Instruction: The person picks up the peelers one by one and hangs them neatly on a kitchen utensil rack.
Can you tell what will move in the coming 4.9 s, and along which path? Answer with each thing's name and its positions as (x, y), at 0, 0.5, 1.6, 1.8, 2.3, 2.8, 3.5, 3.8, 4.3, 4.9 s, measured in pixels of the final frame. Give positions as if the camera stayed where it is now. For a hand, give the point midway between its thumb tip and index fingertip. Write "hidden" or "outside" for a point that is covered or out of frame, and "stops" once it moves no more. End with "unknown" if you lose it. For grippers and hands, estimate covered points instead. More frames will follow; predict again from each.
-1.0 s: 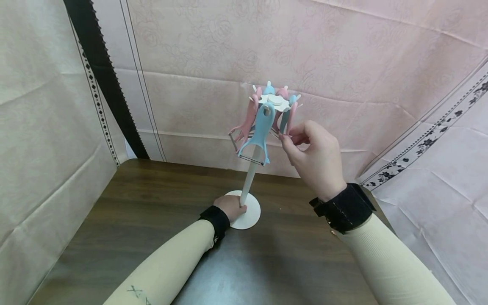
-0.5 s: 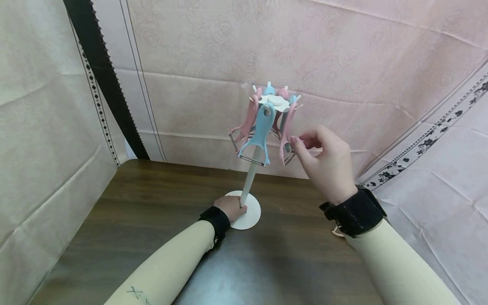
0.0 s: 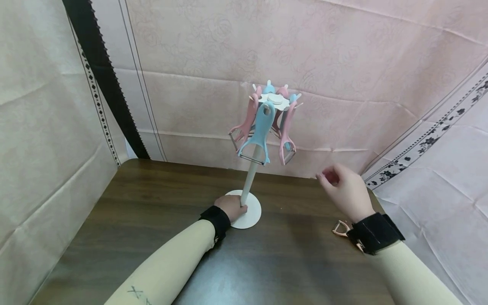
orange peeler: (347, 233) (347, 233) (351, 235) (349, 234) (343, 226) (336, 219) (334, 218) (333, 218) (335, 216) (333, 200)
right hand: (319, 176) (340, 218) (354, 240) (353, 239) (348, 231) (340, 225) (339, 222) (339, 221) (337, 216) (337, 196)

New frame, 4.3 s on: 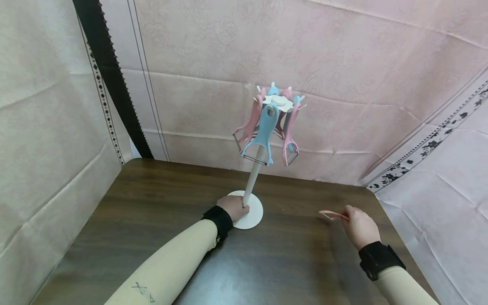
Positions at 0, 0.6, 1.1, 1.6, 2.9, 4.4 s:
orange peeler: (337, 216) (334, 199) (337, 188) (335, 173) (299, 134) (281, 138)
right hand: (339, 217) (339, 197) (345, 180) (343, 163) (301, 109) (291, 130)

